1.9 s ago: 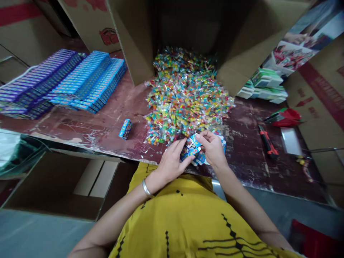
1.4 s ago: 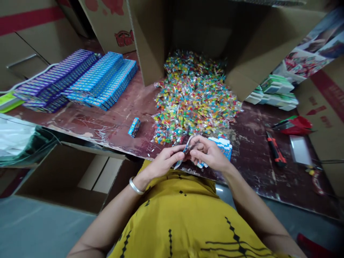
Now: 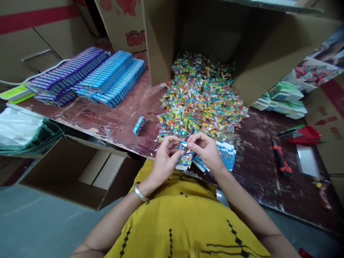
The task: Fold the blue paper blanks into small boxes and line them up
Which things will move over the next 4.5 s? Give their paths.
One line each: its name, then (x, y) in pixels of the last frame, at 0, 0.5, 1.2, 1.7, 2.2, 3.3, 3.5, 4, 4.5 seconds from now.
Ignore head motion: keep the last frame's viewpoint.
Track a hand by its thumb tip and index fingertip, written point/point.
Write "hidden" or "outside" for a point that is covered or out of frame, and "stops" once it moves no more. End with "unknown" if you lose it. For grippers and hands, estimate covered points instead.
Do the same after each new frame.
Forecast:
small blue paper box: (185, 156) (185, 158) (165, 142) (182, 142) (184, 140) (186, 152) (182, 150) (131, 121) (135, 122)
wrapped candy packet: hidden hidden (182, 136) (188, 128) hidden hidden hidden hidden hidden
left hand: (185, 152)/(180, 142) (186, 154)/(186, 140) (161, 147)/(156, 138) (182, 151)/(179, 143) (186, 149)/(176, 130) (187, 155)/(184, 138) (184, 150)/(179, 139) (136, 123)/(133, 112) (138, 115)/(135, 107)
right hand: (188, 145)/(192, 144) (189, 143)/(191, 147) (180, 136)/(177, 133) (193, 126)/(195, 125) (190, 139)/(190, 128) (188, 138)/(190, 142) (182, 157)/(182, 140) (187, 150)/(196, 120) (221, 148)/(222, 138)

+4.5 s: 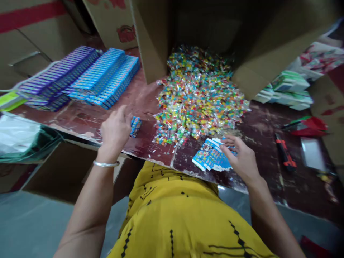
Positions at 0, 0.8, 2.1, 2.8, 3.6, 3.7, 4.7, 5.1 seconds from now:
small blue paper box: (214, 149) (214, 149) (184, 148) (183, 158) (182, 163) (181, 164) (182, 141) (184, 144)
wrapped candy packet: hidden hidden hidden hidden hidden hidden (204, 130) (195, 138)
left hand: (134, 117)/(130, 108) (212, 166)/(206, 142) (186, 152)/(187, 148) (183, 158)/(182, 147) (183, 159)/(179, 145) (182, 159)/(181, 143) (180, 151)/(179, 146) (178, 153)/(179, 144)
right hand: (222, 147)/(223, 137) (223, 139)/(223, 142) (188, 149)/(190, 150) (189, 147)/(188, 149) (183, 147)/(187, 150) (183, 146)/(187, 151) (208, 129)/(204, 131) (200, 138)/(200, 143)

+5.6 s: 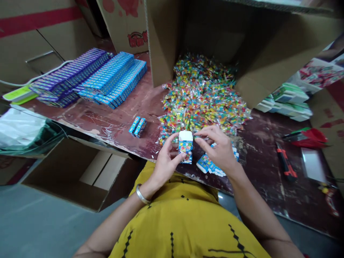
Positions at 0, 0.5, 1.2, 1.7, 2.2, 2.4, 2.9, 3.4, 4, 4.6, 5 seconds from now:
small blue paper box: (185, 148) (185, 158) (184, 158) (178, 154) (129, 121) stops
small blue paper box: hidden hidden hidden hidden (216, 155) (216, 155) (213, 155) (219, 152) (202, 156) (200, 154) (197, 159)
left hand: (188, 154)/(180, 135) (187, 155)/(181, 147) (186, 157)/(183, 142) (176, 151)/(174, 140) (129, 119)/(126, 115) (138, 116)/(131, 107) (204, 167)/(203, 150) (216, 167)/(212, 144) (207, 163)/(211, 150) (197, 157)/(196, 154) (196, 161)/(197, 147)
right hand: (196, 141)/(193, 136) (190, 146)/(193, 141) (187, 143)/(189, 148) (176, 168)/(178, 138) (217, 150)/(222, 135) (230, 150)/(228, 145) (217, 147)/(219, 146) (226, 141)/(226, 144) (213, 159)/(208, 147) (203, 154)/(202, 154) (202, 150)/(199, 149)

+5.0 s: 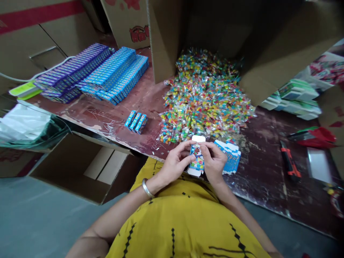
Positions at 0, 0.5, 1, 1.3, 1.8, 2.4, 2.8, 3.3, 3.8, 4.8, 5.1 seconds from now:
small blue paper box: (197, 156) (193, 163) (193, 161) (191, 164) (156, 144) (177, 146) (182, 147) (183, 150) (183, 152) (134, 122) (123, 116)
wrapped candy packet: hidden hidden hidden hidden (181, 136) (187, 132) hidden hidden hidden hidden hidden
left hand: (196, 158)/(197, 144) (194, 160)/(189, 147) (193, 160)/(195, 143) (192, 158)/(193, 147) (154, 152)/(149, 143) (174, 156)/(175, 151) (183, 156)/(184, 148) (185, 157)/(182, 142) (184, 155)/(177, 142) (137, 126)/(131, 114) (121, 115)/(120, 109)
right hand: (202, 147)/(199, 146) (197, 149)/(201, 151) (198, 145)/(201, 150) (199, 151)/(197, 152) (180, 140)/(179, 138) (192, 128)/(192, 130) (187, 139)/(184, 142) (187, 143)/(185, 142) (184, 143)/(187, 141) (182, 156)/(185, 125) (204, 150)/(205, 133)

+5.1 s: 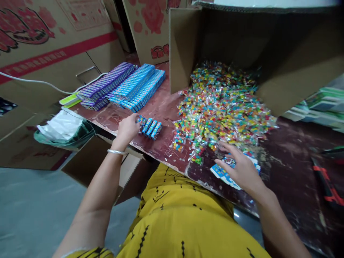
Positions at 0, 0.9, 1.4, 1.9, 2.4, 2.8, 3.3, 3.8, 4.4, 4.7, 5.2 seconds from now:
small blue paper box: hidden (233, 165) (232, 165) (234, 162) (223, 156) (215, 166) (205, 153) (203, 156) (201, 168) (200, 166) (199, 170)
left hand: (140, 122)/(139, 117) (159, 129)/(145, 111) (225, 180)/(227, 157) (226, 178)/(222, 160) (238, 173)/(231, 152) (223, 181)/(220, 175) (208, 160)/(208, 160) (205, 160)/(202, 142) (202, 163)/(198, 152) (203, 164)/(197, 151) (201, 164)/(200, 154)
right hand: (218, 160)/(219, 143) (249, 160)/(250, 152) (236, 155)/(234, 153) (244, 153)/(244, 153) (236, 162)/(230, 148) (221, 173)/(222, 181) (211, 159)/(214, 151) (209, 155)/(210, 145) (207, 154)/(211, 150) (205, 154)/(207, 153) (203, 162)/(202, 158)

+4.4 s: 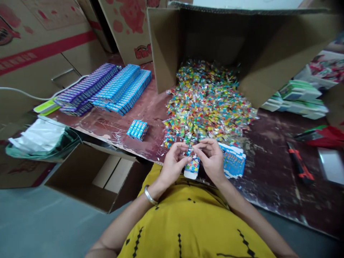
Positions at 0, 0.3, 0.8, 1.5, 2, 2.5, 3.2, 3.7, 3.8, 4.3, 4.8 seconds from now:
small blue paper box: (191, 163) (190, 162) (190, 166) (160, 140) (153, 147) (175, 156) (188, 154) (190, 160) (190, 160) (190, 160) (185, 157)
wrapped candy packet: hidden hidden hidden (184, 154) (188, 155) (189, 145) hidden hidden hidden hidden hidden
left hand: (192, 158)/(187, 148) (193, 159)/(187, 147) (191, 160)/(190, 151) (154, 148)/(151, 136) (153, 153)/(153, 147) (175, 164)/(173, 158) (187, 162)/(182, 151) (191, 164)/(189, 153) (190, 163)/(187, 151) (189, 163)/(186, 146) (185, 156)/(180, 146)
right hand: (196, 149)/(199, 145) (194, 150)/(196, 148) (192, 158)/(192, 154) (184, 146)/(181, 140) (188, 159)/(186, 152) (192, 146)/(196, 142) (190, 146)/(189, 148) (191, 154)/(190, 155) (191, 152)/(192, 151) (190, 149)/(193, 150) (186, 169)/(184, 145)

